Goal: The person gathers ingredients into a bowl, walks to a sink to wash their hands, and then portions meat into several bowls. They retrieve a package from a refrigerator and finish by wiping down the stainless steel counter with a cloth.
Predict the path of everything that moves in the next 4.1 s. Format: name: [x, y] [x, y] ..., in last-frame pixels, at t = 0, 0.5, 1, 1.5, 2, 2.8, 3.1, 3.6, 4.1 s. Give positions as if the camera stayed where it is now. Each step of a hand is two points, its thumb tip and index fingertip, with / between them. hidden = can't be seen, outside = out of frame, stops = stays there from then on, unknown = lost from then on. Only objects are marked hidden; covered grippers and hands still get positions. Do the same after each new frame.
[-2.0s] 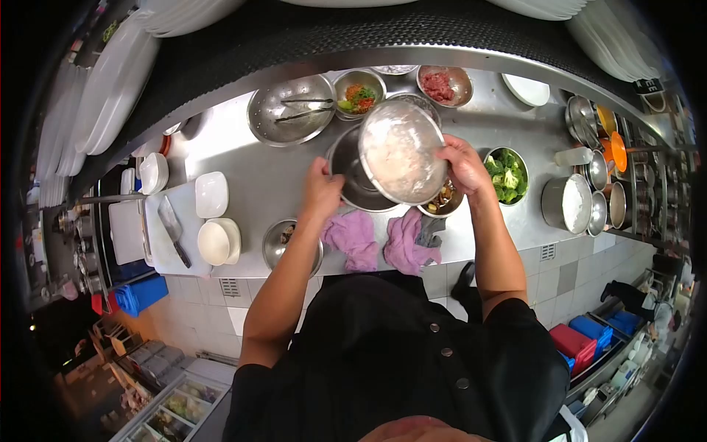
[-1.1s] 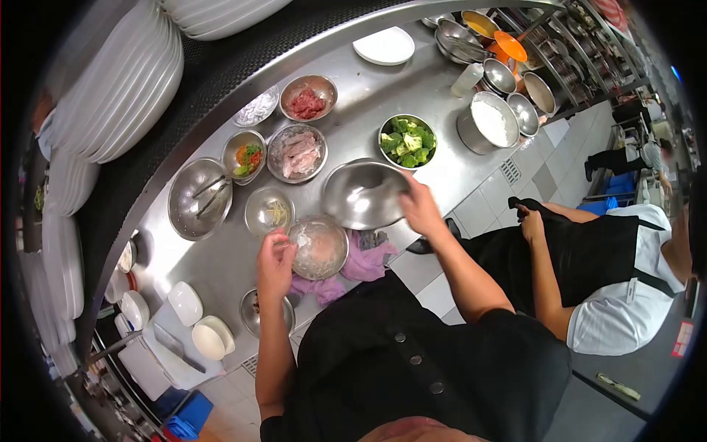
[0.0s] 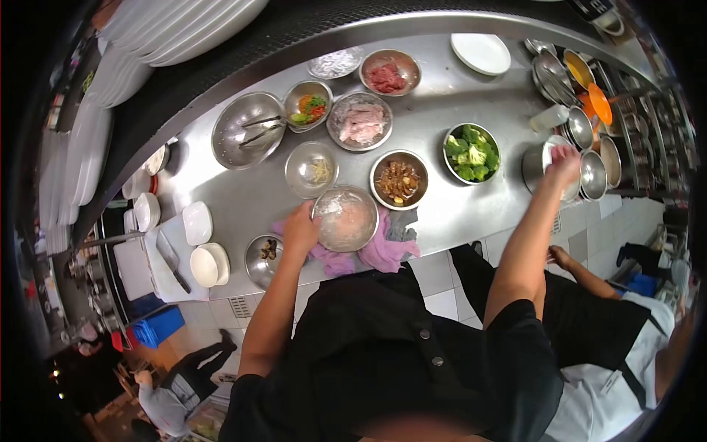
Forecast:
flour-dusted steel bowl: [345, 218] [340, 217] [294, 230] [274, 233] [242, 236] [218, 325] [218, 326] [228, 303] [231, 290]
shallow steel bowl: hidden hidden hidden [554, 73] [551, 63] [547, 46] stops
purple cloth bunched with grey rag: [390, 243] [390, 243] [390, 243] [390, 243] [390, 243] [389, 230] [434, 231] [445, 225] [445, 225]
steel bowl of brown mushrooms: [399, 179] [399, 179] [399, 179] [399, 179] [399, 179] [399, 179] [399, 179] [415, 186] [460, 170]
left hand: [317, 218]/[311, 203] [307, 221]/[300, 217] [269, 243]/[260, 243] [253, 250]/[246, 251] [227, 262]/[223, 263] [216, 342]/[215, 344] [218, 344]/[215, 345] [225, 323]/[223, 324] [228, 311]/[224, 312]
right hand: [572, 144]/[568, 141] [373, 58]/[379, 51] [391, 60]/[398, 52] [557, 76]/[564, 83] [541, 124]/[537, 124] [367, 247]/[372, 230] [414, 219]/[424, 206] [441, 190]/[447, 190] [484, 170]/[495, 164]

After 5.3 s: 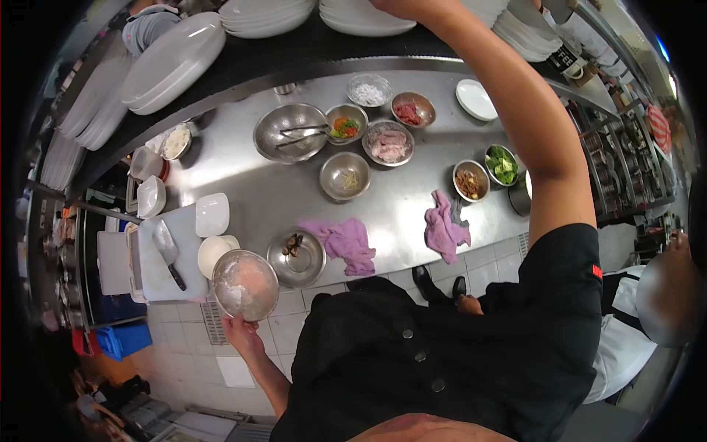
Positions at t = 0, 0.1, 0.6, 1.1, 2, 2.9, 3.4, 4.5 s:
flour-dusted steel bowl: [245, 283] [245, 284] [247, 279] [260, 209] [267, 203] stops
white square dish: hidden hidden hidden hidden [386, 188] [401, 219] [359, 152] [448, 135]
white square dish: hidden hidden hidden hidden [390, 197] [404, 223] [422, 188] [483, 132]

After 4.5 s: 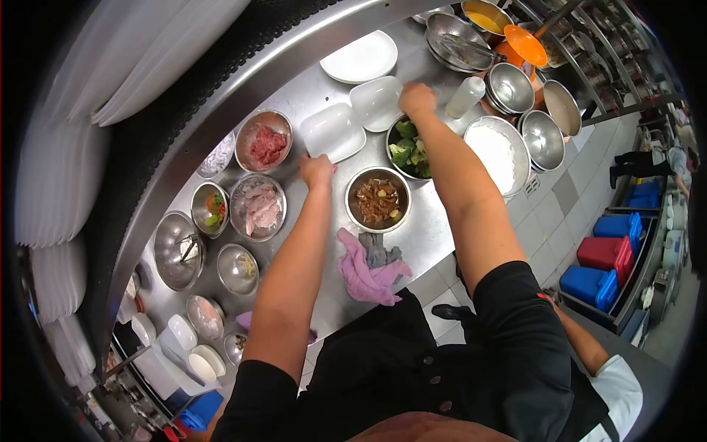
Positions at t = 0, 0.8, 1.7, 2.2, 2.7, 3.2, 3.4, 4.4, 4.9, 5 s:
purple cloth: [245, 322] [245, 322] [245, 322] [245, 322] [245, 322] [245, 322] [245, 322] [272, 324] [269, 317] [274, 322]
white square dish: [333, 133] [341, 119] stops
white square dish: [377, 104] [384, 90] hidden hidden hidden hidden hidden hidden hidden hidden
steel bowl of broccoli: [409, 149] [406, 128] [398, 92] stops
steel bowl of chopped chili and scallion: [210, 208] [210, 208] [210, 208] [210, 209] [208, 163] stops
steel bowl of pale floured meat: [257, 207] [257, 207] [257, 207] [257, 207] [257, 207] [257, 208] [265, 190] [272, 155] stops
steel bowl of ginger and garlic: [237, 269] [237, 269] [237, 269] [237, 269] [237, 269] [237, 269] [234, 265] [220, 217] stops
left hand: [321, 155]/[310, 151] [293, 249]/[290, 234] [266, 358]/[257, 346] [263, 374]/[257, 366] [258, 361]/[252, 353] [254, 321]/[247, 313] [246, 280]/[239, 277] [234, 375]/[231, 373] [236, 377]/[232, 375] [243, 364]/[240, 365]
right hand: [409, 93]/[409, 91] [420, 101]/[416, 96] [223, 180]/[223, 173] [208, 192]/[205, 178] [212, 166]/[216, 153] [256, 176]/[264, 171] [274, 175]/[282, 170] [270, 346]/[254, 336] [273, 346]/[259, 332] [278, 346]/[264, 333]

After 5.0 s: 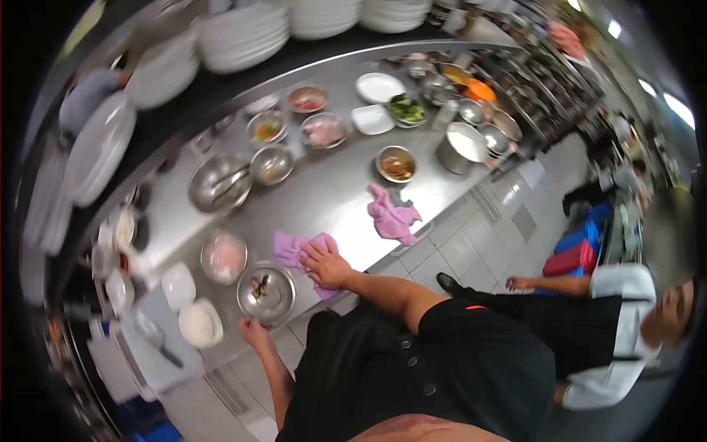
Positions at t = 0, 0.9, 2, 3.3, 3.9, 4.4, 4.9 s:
purple cloth: [306, 256] [324, 260] stops
empty steel bowl: [281, 279] [322, 242] [282, 231] [316, 207] stops
small steel mixing bowl: [472, 112] [472, 112] [472, 112] [472, 112] [472, 112] [474, 113] [489, 103]
left hand: [254, 314]/[250, 315] [266, 312]/[266, 309] [293, 236]/[294, 238] [466, 163]/[460, 152] [489, 114]/[483, 107] [465, 104]/[461, 103] [483, 100]/[481, 96]
right hand: [311, 273]/[301, 255] [343, 238]/[341, 234] [464, 199]/[462, 199] [528, 188]/[527, 186] [530, 192]/[531, 190] [536, 190]/[536, 192] [531, 162]/[530, 163]

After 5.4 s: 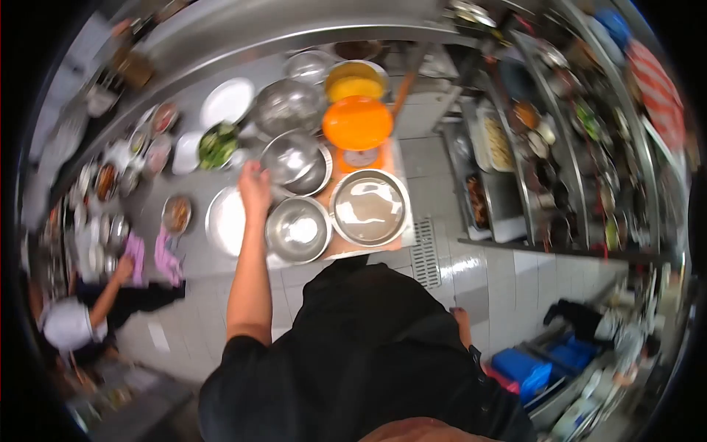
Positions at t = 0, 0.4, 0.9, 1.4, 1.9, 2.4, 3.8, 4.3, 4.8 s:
small steel mixing bowl: [291, 158] [289, 158] [289, 164] [445, 204] [489, 209] [340, 178] [483, 98] [484, 116] [502, 120]
left hand: [264, 170]/[258, 162] [270, 176]/[266, 164] [286, 185]/[281, 188] [439, 226]/[429, 217] [487, 229]/[480, 222] [345, 203]/[343, 208] [485, 95]/[478, 92] [485, 110]/[479, 108] [501, 113]/[496, 110]
right hand: [449, 305]/[449, 307] [458, 317]/[460, 318] [509, 300]/[509, 300] [574, 274]/[573, 272] [593, 260]/[595, 257] [596, 119]/[596, 112] [518, 102]/[523, 90] [524, 103]/[526, 101] [532, 103]/[526, 106]

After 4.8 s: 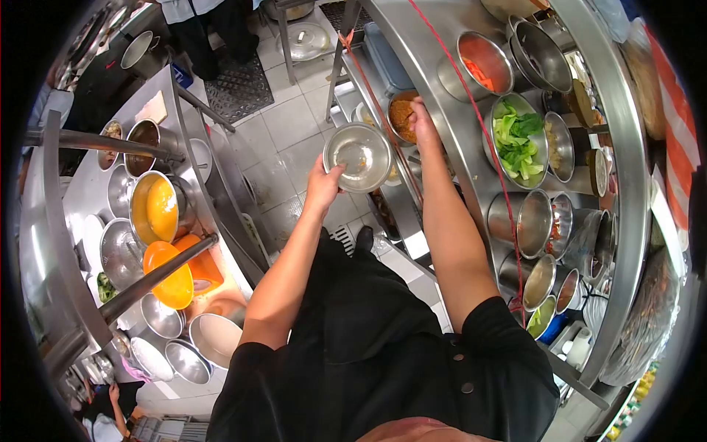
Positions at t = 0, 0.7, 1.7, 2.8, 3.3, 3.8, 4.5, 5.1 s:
small steel mixing bowl: [357, 157] [370, 145] [367, 144] [366, 150] [355, 170] [362, 177] [377, 180] [388, 177]
left hand: [342, 161]/[338, 151] [356, 150]/[345, 136] [352, 144]/[350, 138] [351, 151]/[349, 145] [338, 172]/[337, 166] [345, 178]/[344, 172] [361, 179]/[360, 172] [373, 178]/[372, 166]
right hand: [416, 100]/[408, 105] [428, 132]/[428, 131] [440, 146]/[437, 146] [442, 140]/[443, 137] [436, 156]/[438, 153] [470, 157]/[470, 157] [466, 172]/[459, 171] [463, 180]/[460, 177]

